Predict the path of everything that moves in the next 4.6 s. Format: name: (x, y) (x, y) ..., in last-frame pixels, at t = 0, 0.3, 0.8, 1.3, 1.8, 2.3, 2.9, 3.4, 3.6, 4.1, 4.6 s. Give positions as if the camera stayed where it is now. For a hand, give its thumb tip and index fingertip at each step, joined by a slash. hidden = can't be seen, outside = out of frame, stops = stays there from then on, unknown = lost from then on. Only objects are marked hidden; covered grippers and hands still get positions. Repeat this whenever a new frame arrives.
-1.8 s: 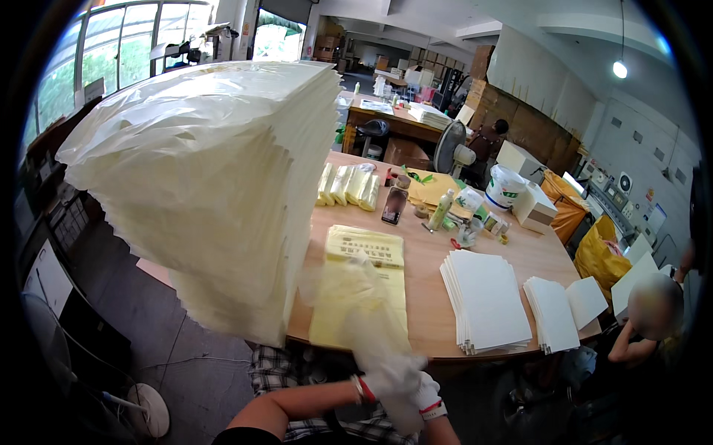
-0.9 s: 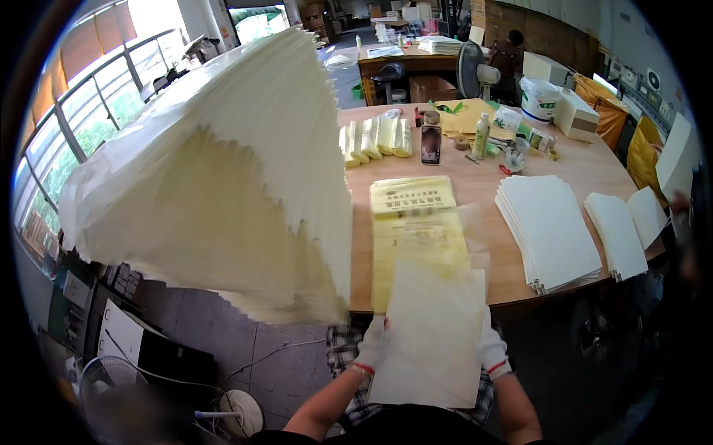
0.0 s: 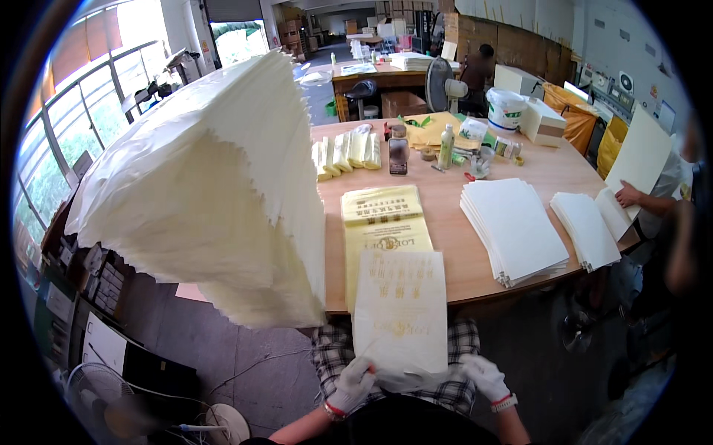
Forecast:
white paper sheet: (401, 314) (411, 304) (251, 31) (193, 103) stops
yellow printed plastic bag: (401, 317) (409, 302) (242, 50) (172, 117) stops
left hand: (370, 373)/(370, 371) (407, 348)/(406, 344) (48, 139)/(50, 112) (151, 274)/(158, 270) (400, 298)/(398, 290) (381, 319)/(370, 303) (377, 335)/(373, 324) (386, 222)/(360, 203) (402, 166)/(371, 155) (412, 153)/(385, 146) (405, 147)/(381, 152)
right hand: (467, 365)/(464, 357) (429, 351)/(421, 344) (358, 89)/(349, 60) (295, 65)/(255, 97) (449, 329)/(435, 330) (448, 290)/(449, 287) (442, 291)/(445, 282) (452, 292)/(452, 283) (445, 299)/(446, 293) (489, 212)/(487, 205) (388, 147)/(399, 138)

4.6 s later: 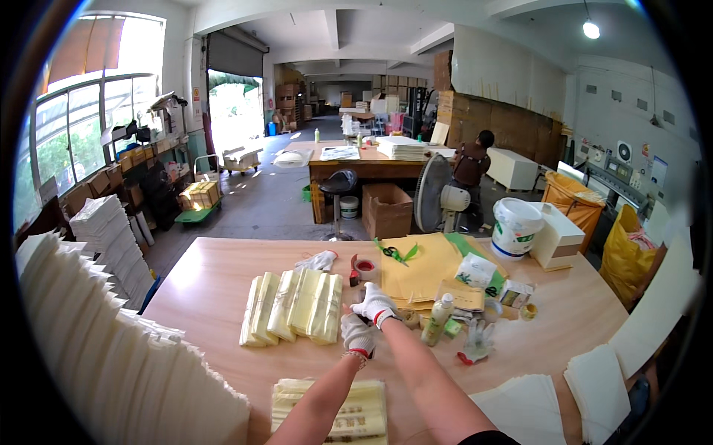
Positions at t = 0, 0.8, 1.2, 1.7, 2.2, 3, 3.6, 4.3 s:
black smartphone: (361, 326) (363, 308) stops
clear glass jar with lid: (364, 298) (362, 273) stops
left hand: (376, 312)/(341, 307) (377, 295)/(353, 286) (377, 293)/(348, 287) outside outside outside outside outside
right hand: (350, 308)/(370, 289) (355, 279)/(368, 258) (403, 298)/(417, 267) outside outside unknown

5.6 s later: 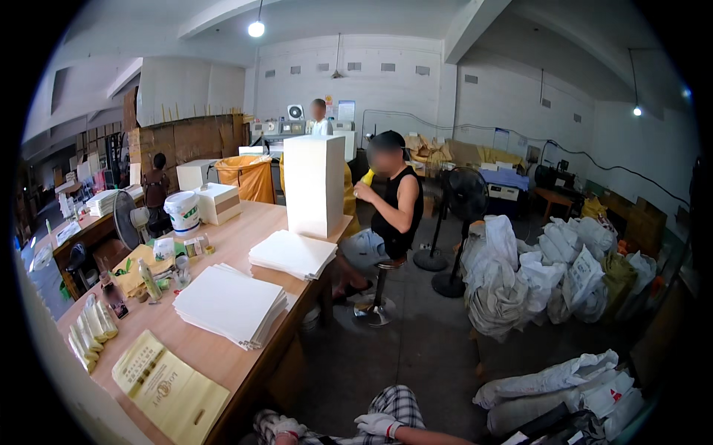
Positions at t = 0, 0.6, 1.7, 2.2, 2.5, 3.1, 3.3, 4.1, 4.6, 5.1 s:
left hand: (303, 423)/(293, 419) (307, 344)/(325, 334) outside outside outside outside outside outside outside outside
right hand: (358, 426)/(356, 421) (375, 428)/(374, 425) (360, 428)/(358, 424) (324, 439)/(321, 436) outside/(307, 443) outside unknown

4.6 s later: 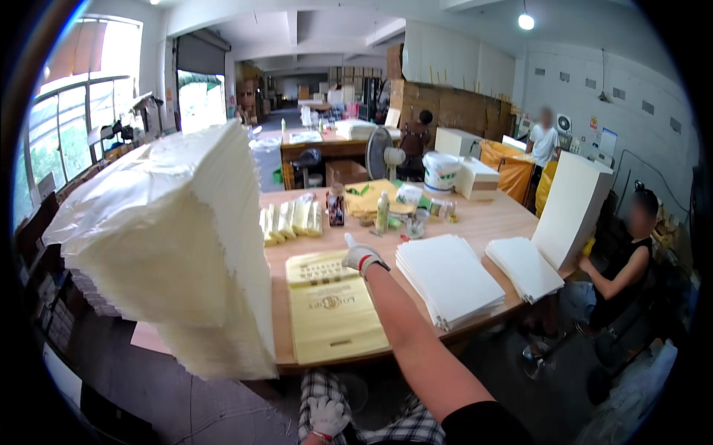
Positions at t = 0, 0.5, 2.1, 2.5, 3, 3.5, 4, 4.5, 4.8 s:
black smartphone: (336, 210) (336, 210) (336, 210) (336, 210) (336, 210) (333, 213) (332, 215) (359, 239) (383, 299)
left hand: (346, 415)/(340, 411) (324, 407)/(318, 399) (310, 411)/(300, 404) (309, 315)/(301, 306) (337, 231)/(321, 225) (341, 215)/(318, 206) (339, 212)/(316, 206) (367, 235)/(349, 232) (391, 296)/(365, 284)
right hand: (342, 262)/(347, 237) (349, 322)/(349, 320) (391, 372)/(392, 368) (395, 322)/(396, 323) (393, 331)/(393, 327) (399, 328)/(398, 325) (400, 327)/(399, 324) (398, 339)/(399, 334) (392, 336)/(395, 332)

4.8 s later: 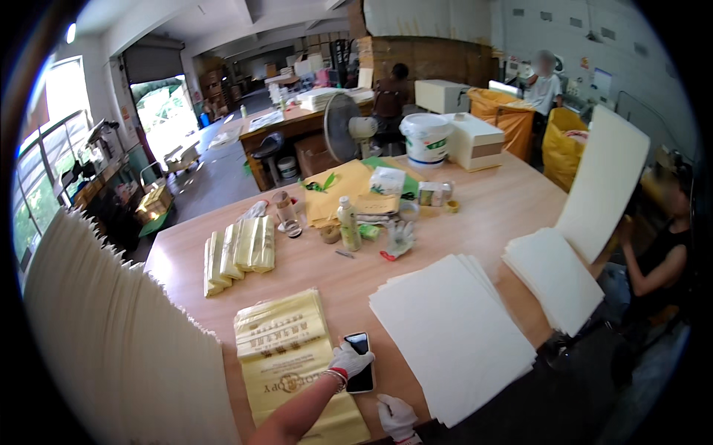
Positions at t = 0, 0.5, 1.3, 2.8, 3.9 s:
black smartphone: (358, 363) (361, 378) stops
left hand: (370, 353)/(334, 335) outside outside (310, 423)/(305, 423) (307, 422)/(304, 423)
right hand: (376, 409)/(380, 402) (373, 402)/(374, 393) outside outside (319, 442)/(314, 435)

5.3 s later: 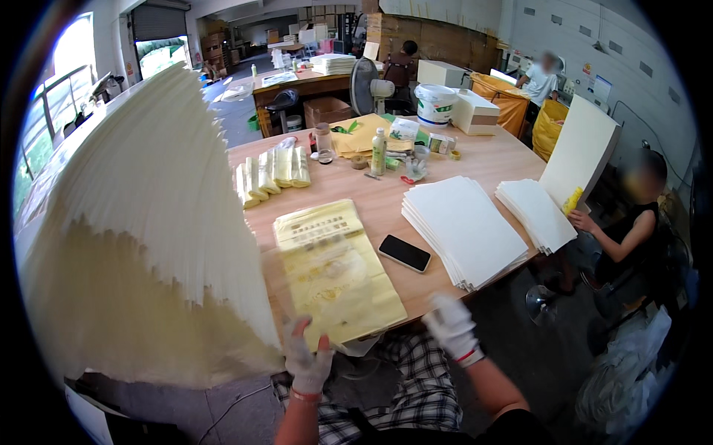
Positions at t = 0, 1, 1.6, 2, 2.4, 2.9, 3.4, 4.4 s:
yellow printed plastic bag: (336, 280) (336, 280) (323, 289) (352, 299) (337, 283) (340, 295) (344, 317) (362, 315)
white paper sheet: (468, 228) (438, 315) (469, 278) (415, 332) (371, 349) (366, 366) (363, 370) (365, 319)
left hand: (327, 336)/(310, 322) (410, 359)/(401, 333) (347, 313)/(337, 296) (424, 331)/(420, 316) (355, 339)/(357, 329) (319, 374)/(313, 369) (337, 422)/(328, 418) (386, 425)/(390, 422)
right hand: (430, 317)/(433, 300) (475, 328)/(469, 321) (455, 340)/(458, 322) (425, 352)/(424, 337) (398, 314)/(407, 295) (411, 351)/(412, 323) (421, 393)/(420, 367) (391, 364)/(381, 351)

